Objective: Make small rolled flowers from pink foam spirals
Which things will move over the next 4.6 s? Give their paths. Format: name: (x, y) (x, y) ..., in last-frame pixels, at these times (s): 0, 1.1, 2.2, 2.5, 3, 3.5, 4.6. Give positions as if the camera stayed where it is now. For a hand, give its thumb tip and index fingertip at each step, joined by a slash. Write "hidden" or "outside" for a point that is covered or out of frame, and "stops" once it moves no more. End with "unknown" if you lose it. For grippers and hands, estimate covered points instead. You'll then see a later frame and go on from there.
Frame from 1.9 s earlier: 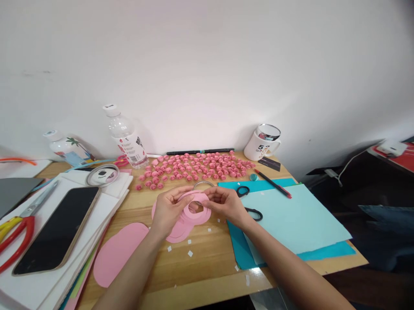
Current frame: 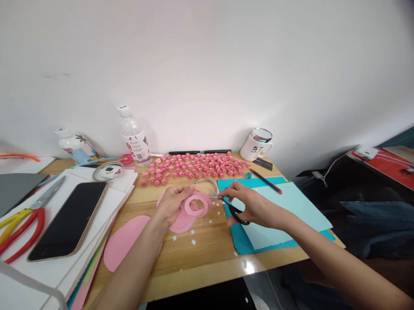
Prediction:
pink foam spiral: (196, 204) (196, 206) (195, 203) (195, 202) (197, 201) (195, 218) (197, 212)
black-handled scissors: (229, 205) (223, 202) (245, 195) stops
right hand: (229, 222)/(218, 199) (221, 212)/(217, 204) (200, 187)/(197, 186) (197, 188)/(201, 194) (200, 189)/(197, 190) (200, 189)/(196, 191) (201, 188)/(199, 184)

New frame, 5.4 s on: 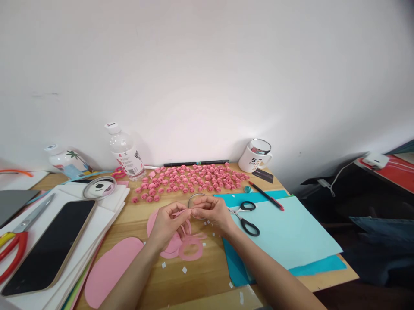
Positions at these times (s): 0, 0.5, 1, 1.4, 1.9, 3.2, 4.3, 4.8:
pink foam spiral: (189, 241) (188, 242) (188, 242) (186, 243) (195, 246) (196, 243) (197, 232) (196, 232)
left hand: (193, 211)/(190, 217) (192, 209)/(188, 216) (193, 209)/(189, 216) (192, 210)/(190, 217) (195, 213)/(193, 225) (192, 210)/(193, 221) stops
right hand: (193, 213)/(195, 205) (195, 210)/(193, 203) (195, 211)/(194, 202) (193, 214)/(195, 205) (193, 222)/(200, 214) (193, 212)/(191, 209) (199, 205)/(199, 197) (197, 207)/(198, 206)

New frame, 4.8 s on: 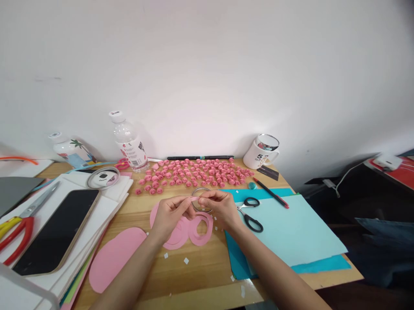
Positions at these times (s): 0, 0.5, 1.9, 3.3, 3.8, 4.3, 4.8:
right hand: (200, 200)/(201, 199) (202, 198)/(202, 194) (202, 197)/(203, 197) (203, 196)/(203, 193) (203, 195)/(201, 192) (203, 196)/(205, 195) (204, 194)/(203, 191)

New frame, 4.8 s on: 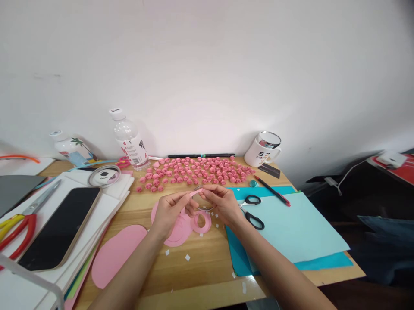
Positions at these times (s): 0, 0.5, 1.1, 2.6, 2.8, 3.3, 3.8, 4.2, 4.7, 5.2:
pink foam spiral: (200, 218) (199, 218) (200, 218) (200, 217) (200, 217) (195, 212) (191, 213) (191, 214) (191, 213) (190, 209)
left hand: (191, 196)/(196, 205) (191, 196)/(196, 206) (190, 196)/(196, 205) (192, 197)/(197, 204) (193, 197)/(199, 207) (191, 195)/(197, 205) (191, 196)/(196, 205) (194, 198)/(200, 197) (195, 198)/(199, 205) (193, 198)/(197, 202)

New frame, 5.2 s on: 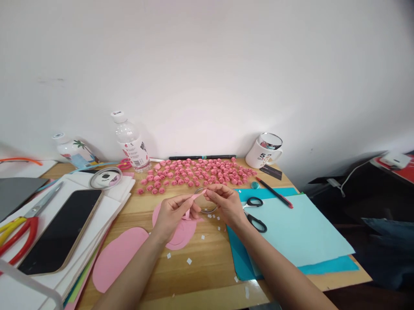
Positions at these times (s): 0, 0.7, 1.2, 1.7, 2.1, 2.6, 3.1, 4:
pink foam spiral: (191, 211) (195, 214) (198, 204) (203, 211) (198, 209) stops
left hand: (195, 200)/(199, 204) (199, 203)/(203, 200) (203, 213)/(204, 194) (200, 205)/(201, 195) (194, 200)/(196, 207) (197, 202)/(197, 206) (198, 200)/(197, 211) (197, 200)/(199, 204)
right hand: (208, 193)/(209, 189) (206, 196)/(208, 195) (208, 195)/(209, 194) (207, 195)/(207, 192) (203, 199)/(203, 196) (202, 200)/(203, 199) stops

